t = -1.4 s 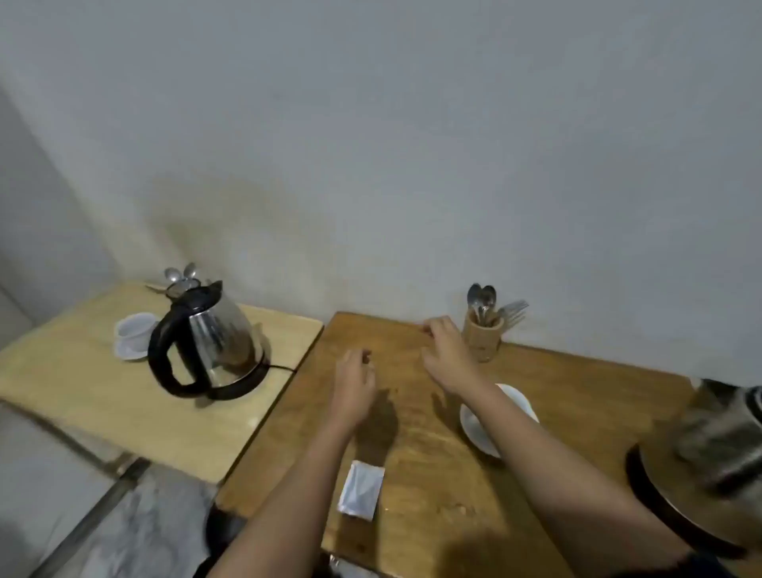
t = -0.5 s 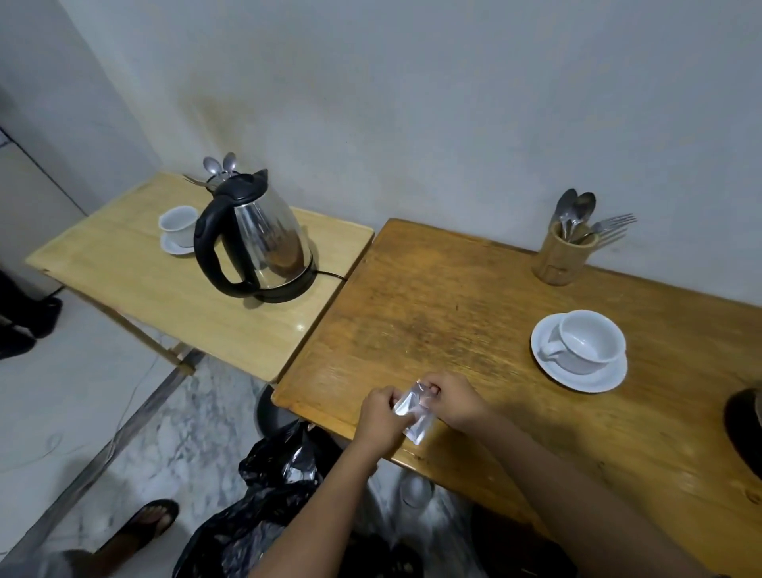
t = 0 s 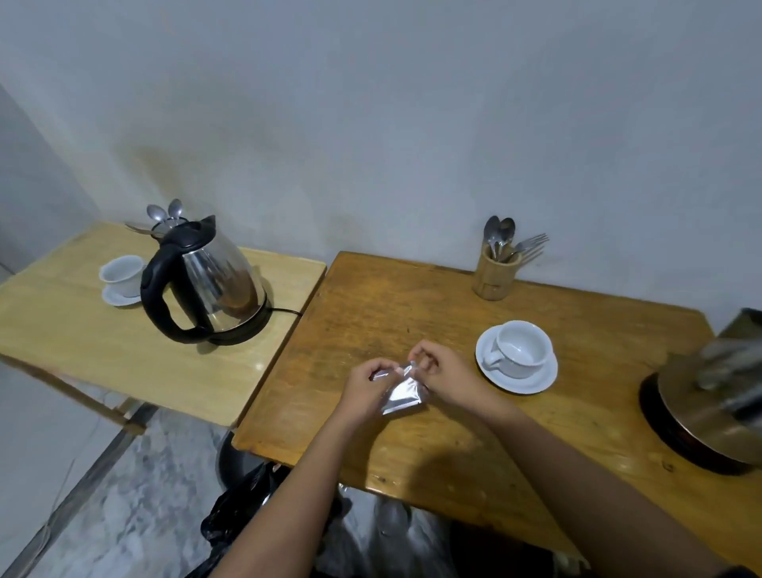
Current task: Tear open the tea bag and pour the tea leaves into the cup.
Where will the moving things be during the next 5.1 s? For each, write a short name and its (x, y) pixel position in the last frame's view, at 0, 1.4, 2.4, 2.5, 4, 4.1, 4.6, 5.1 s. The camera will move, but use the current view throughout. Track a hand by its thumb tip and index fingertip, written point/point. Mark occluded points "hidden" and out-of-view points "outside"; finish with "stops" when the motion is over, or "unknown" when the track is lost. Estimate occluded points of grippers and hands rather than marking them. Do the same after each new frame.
silver foil tea sachet: (402, 393) (430, 319) (360, 334) (355, 341) (567, 295) (580, 295) (596, 313) (565, 323)
left hand: (402, 375)/(402, 372) (420, 298)/(426, 307) (355, 303)/(355, 322) (347, 313)/(352, 323) (540, 292)/(536, 290) (551, 296)/(550, 293) (572, 324)/(570, 297) (543, 321)/(539, 318)
right hand: (411, 370)/(408, 367) (447, 331)/(435, 330) (436, 393)/(431, 391) (433, 395)/(428, 392) (571, 304)/(574, 306) (576, 308)/(579, 307) (580, 325)/(583, 320) (549, 327)/(561, 326)

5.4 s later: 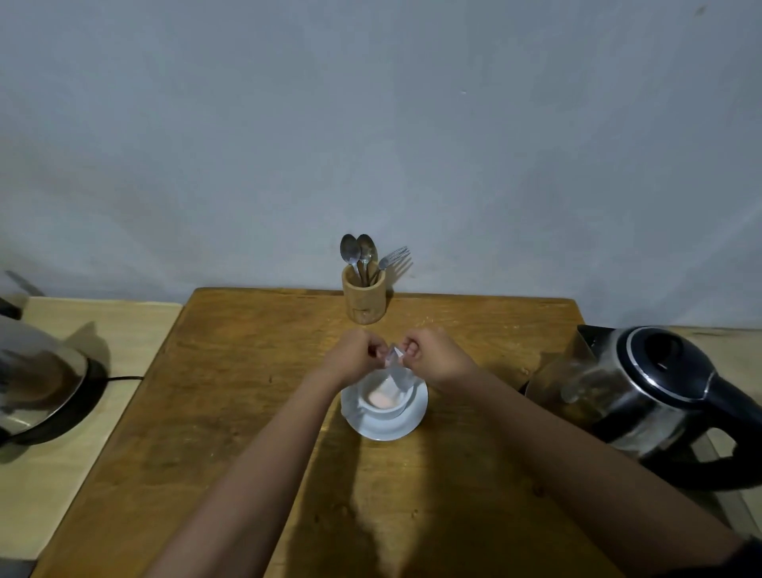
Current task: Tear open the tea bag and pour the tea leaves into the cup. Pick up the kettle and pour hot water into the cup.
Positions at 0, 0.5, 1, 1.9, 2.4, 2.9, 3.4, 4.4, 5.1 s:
silver foil tea sachet: (396, 367) (386, 370) (389, 369) (311, 390) (292, 466) (292, 467) (294, 466) (257, 467) (257, 467)
narrow silver foil strip: hidden hidden hidden (259, 489) (270, 479) (279, 471) (274, 469) (287, 463) (287, 463)
steel electric kettle with black handle: (631, 399) (631, 399) (631, 399) (631, 399) (631, 399) (631, 399) (631, 399) (631, 399) (595, 395)
left hand: (386, 362)/(383, 366) (375, 368)/(378, 366) (369, 367)/(375, 366) (278, 395)/(268, 404) (252, 487)/(238, 489) (249, 493)/(246, 461) (246, 469)/(254, 454) (352, 399)/(361, 403) (353, 401)/(359, 402)
right hand: (406, 356)/(402, 360) (393, 357)/(388, 360) (396, 365)/(397, 369) (303, 397)/(303, 401) (276, 473)/(276, 474) (271, 485)/(275, 463) (292, 463)/(286, 441) outside/(750, 426) outside/(733, 476)

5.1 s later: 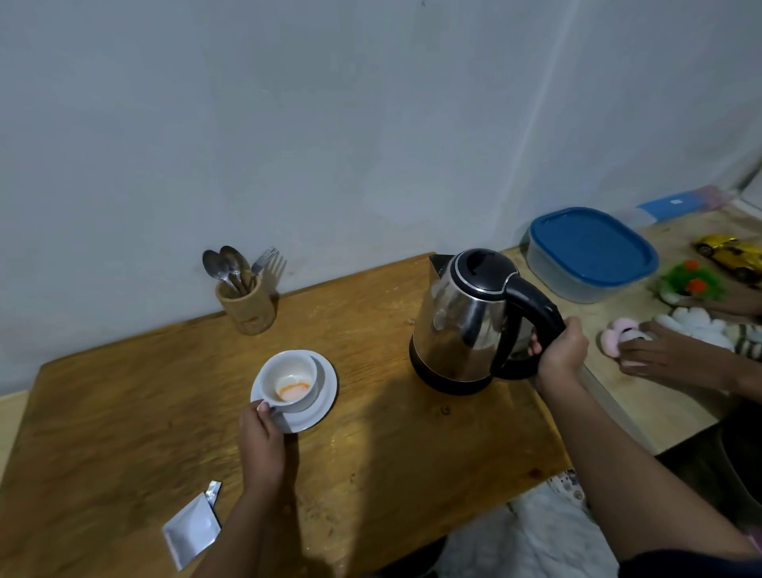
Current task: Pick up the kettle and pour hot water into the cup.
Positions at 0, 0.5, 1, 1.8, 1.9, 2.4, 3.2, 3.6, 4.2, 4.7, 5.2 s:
steel electric kettle with black handle: (468, 321) (461, 314) (400, 308) (367, 339) (368, 338) (360, 333) (374, 332) (379, 329) stops
left hand: (262, 405)/(270, 404) (257, 393)/(269, 395) (259, 396)/(269, 398) (257, 395)/(266, 391) (258, 395)/(266, 391) (255, 395)/(264, 390) (254, 390)/(263, 387) (255, 394)/(261, 388) stops
right hand: (561, 324)/(544, 333) (549, 299)/(527, 314) (446, 238)/(448, 277) (316, 263)/(339, 290) (312, 264)/(335, 290) (287, 264)/(307, 288) (299, 264)/(321, 289) (299, 262)/(319, 285) (288, 258)/(309, 281) (286, 258)/(308, 282) (291, 263)/(312, 287)

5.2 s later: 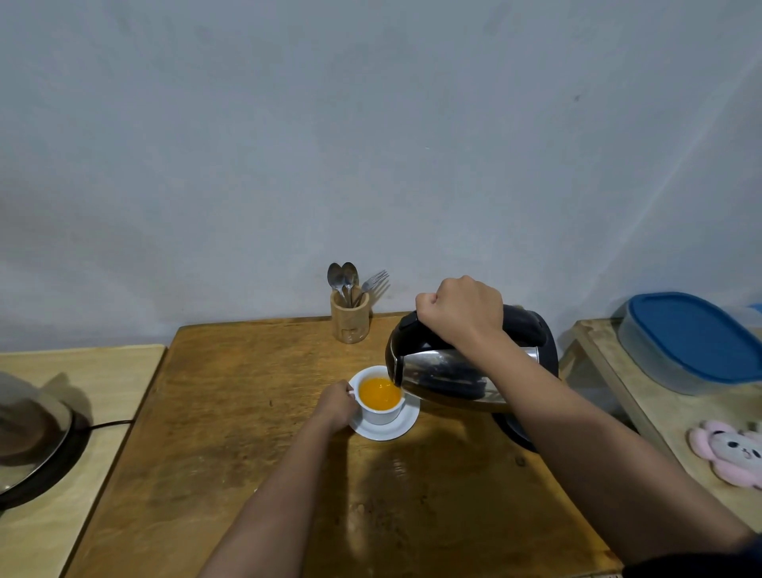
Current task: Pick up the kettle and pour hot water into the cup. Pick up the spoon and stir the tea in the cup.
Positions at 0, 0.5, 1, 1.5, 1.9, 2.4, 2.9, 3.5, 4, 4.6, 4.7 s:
steel electric kettle with black handle: (468, 361) (464, 362) (472, 363) (535, 351) (538, 354) (541, 364) (545, 377) (544, 375) (572, 379) stops
right hand: (431, 290)/(449, 313) (447, 291)/(464, 318) (553, 292)/(545, 322) (657, 336)/(634, 346) (663, 355)/(648, 366) (669, 371)/(652, 377) (686, 397)/(675, 404) (689, 379)/(665, 386) (516, 298)/(506, 293) (343, 293)/(344, 301) (340, 294)/(348, 299)

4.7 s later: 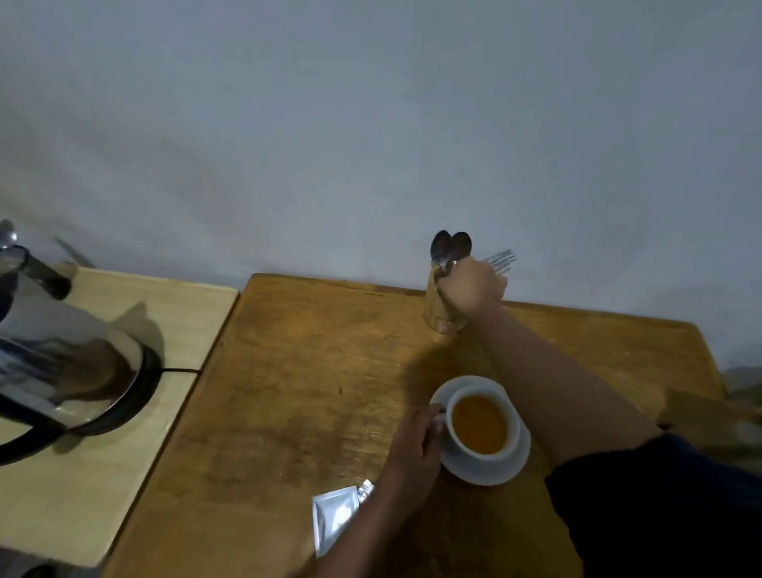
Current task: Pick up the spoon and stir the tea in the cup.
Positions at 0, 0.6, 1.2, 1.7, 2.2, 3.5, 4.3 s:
metal spoon: (442, 259) (455, 236) (523, 313) (519, 415) (504, 406) (493, 433) (493, 437)
right hand: (446, 272)/(454, 280) (461, 252)/(459, 257) (548, 333)/(547, 337) (562, 411)/(544, 420) (514, 395)/(508, 396) (491, 422)/(490, 426) (488, 428)/(486, 434)

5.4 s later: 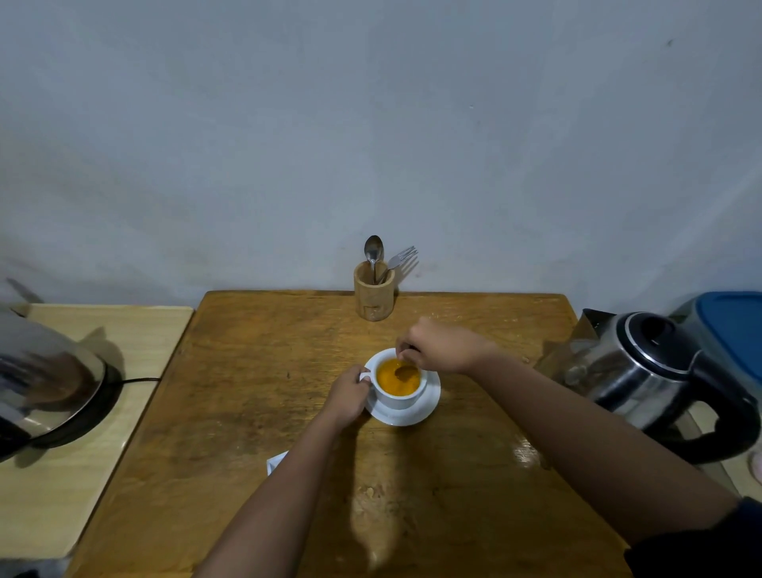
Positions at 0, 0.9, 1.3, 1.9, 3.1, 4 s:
metal spoon: (405, 362) (397, 361) (396, 370) (411, 354) (478, 405) (464, 401)
right hand: (401, 352)/(396, 355) (388, 353)/(386, 357) (385, 354)/(384, 359) (415, 343)/(412, 347) (502, 436)/(501, 428) (462, 436)/(464, 429)

